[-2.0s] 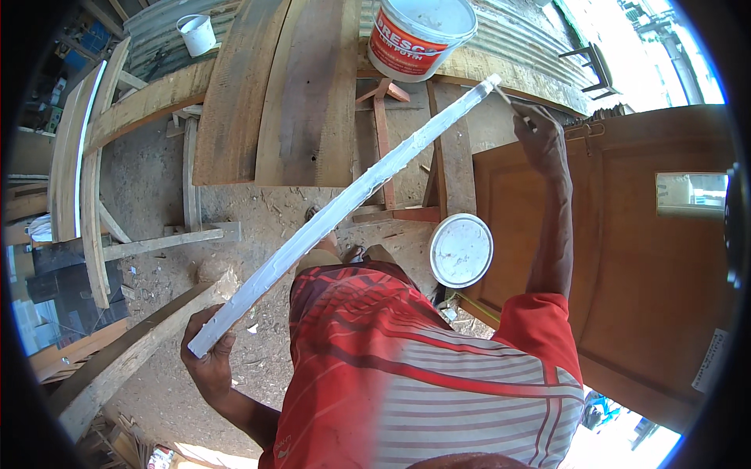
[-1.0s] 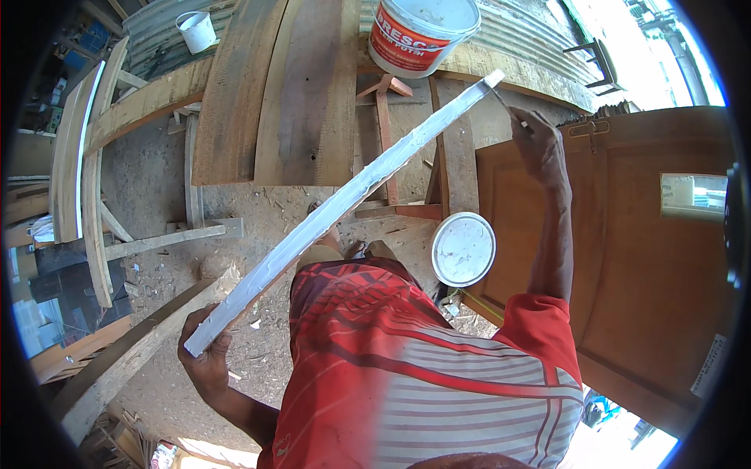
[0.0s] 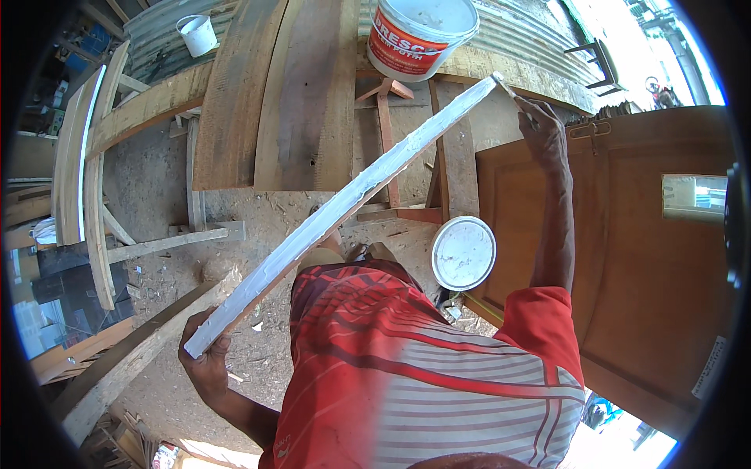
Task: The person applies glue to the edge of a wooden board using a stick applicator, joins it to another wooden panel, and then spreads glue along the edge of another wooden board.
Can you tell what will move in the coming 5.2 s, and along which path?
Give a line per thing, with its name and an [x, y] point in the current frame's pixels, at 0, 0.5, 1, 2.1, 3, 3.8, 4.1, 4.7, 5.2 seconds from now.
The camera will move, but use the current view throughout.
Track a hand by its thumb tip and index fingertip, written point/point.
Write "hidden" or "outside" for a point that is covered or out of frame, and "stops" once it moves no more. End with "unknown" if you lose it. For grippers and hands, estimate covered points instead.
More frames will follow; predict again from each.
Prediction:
thin stick applicator: [510, 94] [513, 91] [502, 101] [497, 111] [474, 100] [509, 80] [505, 89] [495, 95] [509, 86]
right hand: [522, 114]/[519, 97] [523, 109]/[521, 95] [517, 118]/[513, 106] [520, 130]/[513, 111] [457, 125]/[460, 121] [515, 104]/[518, 91] [508, 113]/[508, 96] [510, 117]/[508, 101] [524, 103]/[521, 91]

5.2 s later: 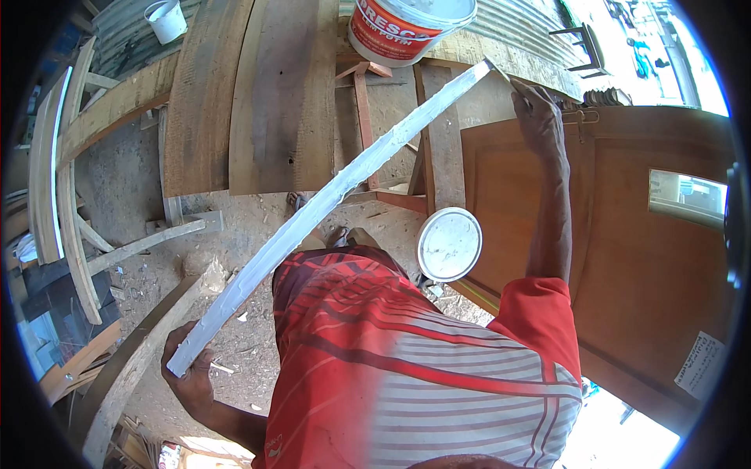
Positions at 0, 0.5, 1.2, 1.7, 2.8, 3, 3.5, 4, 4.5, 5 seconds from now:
reddish wooden board with glued edges: [325, 202] [327, 203] [325, 201] [320, 196] [322, 196] [329, 201] [336, 217] [338, 212] [333, 218] [332, 203]
thin stick applicator: [503, 75] [506, 78] [497, 94] [505, 89] [521, 38] hidden hidden hidden [521, 51] [505, 87]
left hand: [210, 352]/[189, 327] [216, 353]/[194, 329] [216, 354]/[194, 334] [214, 351]/[189, 334] [223, 343]/[203, 328] [225, 340]/[209, 324] [236, 340]/[220, 317] [236, 342]/[219, 320] [241, 351]/[223, 331] [237, 352]/[216, 335]
right hand: [518, 94]/[515, 81] [520, 97]/[518, 84] [507, 113]/[501, 97] [515, 106]/[511, 89] [529, 58]/[529, 45] outside [432, 3]/[436, 4] outside [546, 75]/[531, 64] [521, 109]/[521, 95]

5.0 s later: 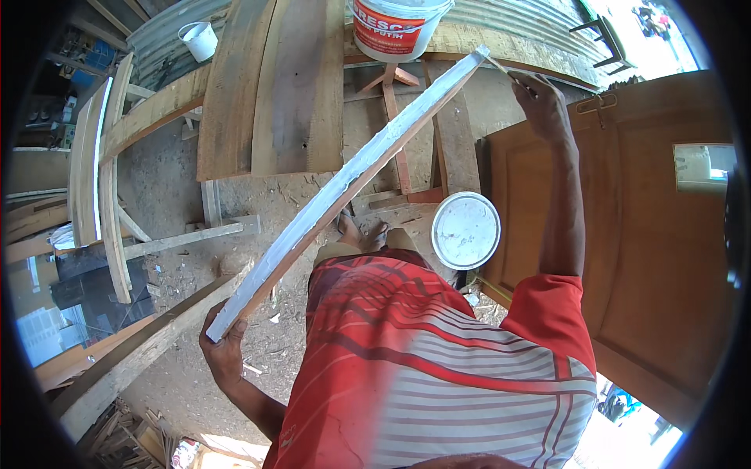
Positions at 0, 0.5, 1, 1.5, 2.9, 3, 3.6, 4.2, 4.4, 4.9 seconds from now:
reddish wooden board with glued edges: [344, 186] [342, 185] [340, 185] [341, 183] [341, 185] [340, 186] [334, 197] [326, 210] [318, 214] [308, 224]
thin stick applicator: [499, 66] [506, 59] [501, 55] [492, 71] [495, 69] [489, 70] [447, 98] [429, 129] [410, 148] [325, 256]
right hand: [518, 84]/[517, 72] [518, 80]/[516, 67] [516, 76]/[515, 64] [507, 83]/[506, 74] [508, 81]/[506, 74] [504, 87]/[502, 79] [469, 132]/[464, 114] [452, 168]/[445, 148] [439, 179]/[433, 160] [378, 259]/[352, 240]

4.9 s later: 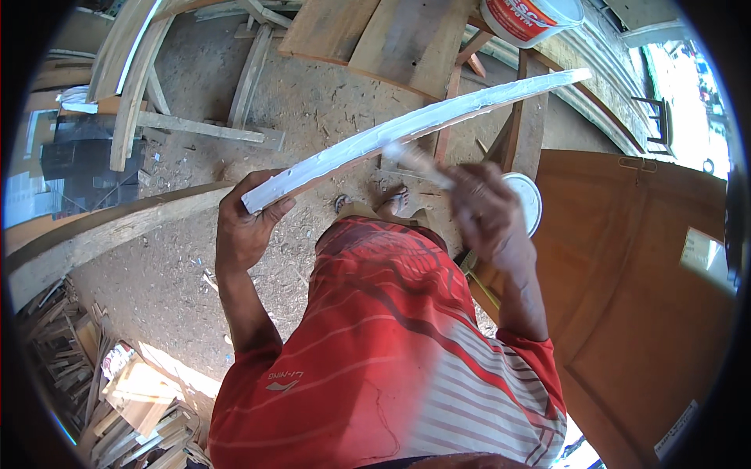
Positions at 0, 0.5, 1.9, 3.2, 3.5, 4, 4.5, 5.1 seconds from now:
reddish wooden board with glued edges: [405, 129] [418, 124] [346, 143] [152, 87] [170, 58] [154, 50] [165, 40] [186, 26]
thin stick applicator: [417, 164] [593, 114] [575, 96] outside outside hidden hidden outside
left hand: [293, 200]/[283, 176] [288, 204]/[280, 183] [146, 188]/[148, 170] [58, 262]/[45, 230] [74, 204]/[78, 178] [98, 153]/[103, 138] [114, 142]/[117, 133] [123, 117]/[133, 122]
right hand: [467, 189]/[459, 157] [584, 114]/[572, 110] [563, 108]/[553, 119] outside outside outside outside outside

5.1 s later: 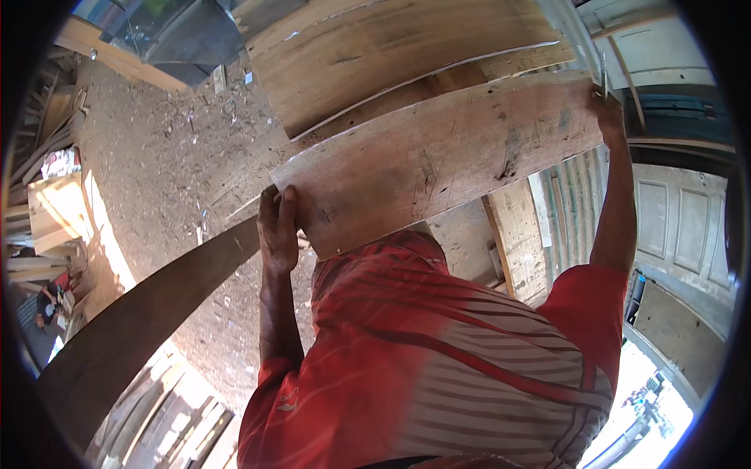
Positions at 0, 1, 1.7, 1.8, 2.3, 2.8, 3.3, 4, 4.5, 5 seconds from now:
reddish wooden board with glued edges: [446, 157] [453, 140] [453, 142] [452, 146] [436, 156] [449, 147] [447, 150] [451, 146] [476, 133] [476, 132]
thin stick applicator: [604, 76] [585, 65] [586, 66] [589, 68] [590, 67] [590, 66] [591, 65] [588, 67] stops
left hand: [288, 190]/[291, 187] [301, 176]/[280, 166] stops
right hand: [591, 95]/[589, 87] [577, 76]/[573, 74] [579, 78]/[575, 77] [580, 81]/[576, 79] [579, 81]/[577, 79] [579, 80]/[577, 77] [579, 77]/[579, 74] [580, 77]/[579, 77] [576, 78]/[573, 79] [577, 77]/[572, 80]

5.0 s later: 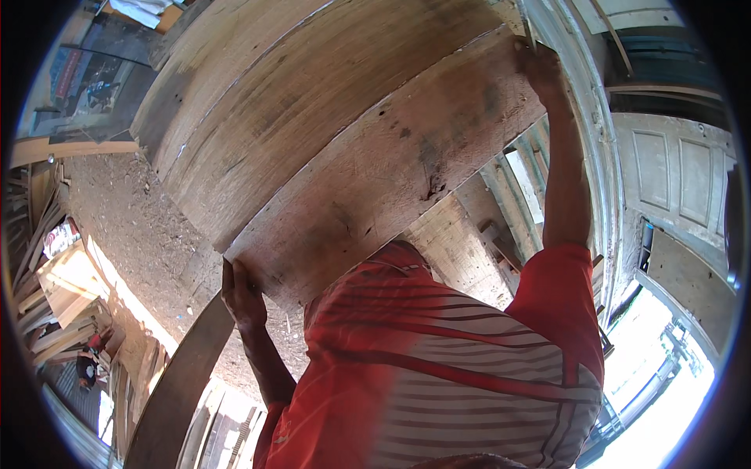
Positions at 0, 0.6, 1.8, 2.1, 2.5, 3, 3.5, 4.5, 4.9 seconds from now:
reddish wooden board with glued edges: [387, 168] [382, 175] [355, 155] [354, 83] stops
thin stick applicator: [528, 30] [534, 22] [603, 180] [595, 298] [555, 408] [512, 401] [505, 405] [573, 347] hidden
brown wooden board: hidden hidden hidden [487, 372] [487, 372] [503, 375] [499, 383] [496, 379] [493, 378]
left hand: [236, 262]/[231, 249] [238, 259]/[231, 245] [236, 238]/[237, 222] [226, 210]/[233, 207] [287, 257]/[287, 242] [436, 320]/[444, 306] [453, 334]/[457, 323] [369, 364]/[365, 350] [372, 372]/[367, 360]
right hand: [518, 43]/[515, 45] [520, 42]/[520, 43] [588, 195]/[596, 174] [551, 321]/[564, 292] [537, 402]/[544, 387] [498, 405]/[499, 395] [493, 407]/[493, 397] [573, 354]/[574, 351] [567, 338]/[568, 335]

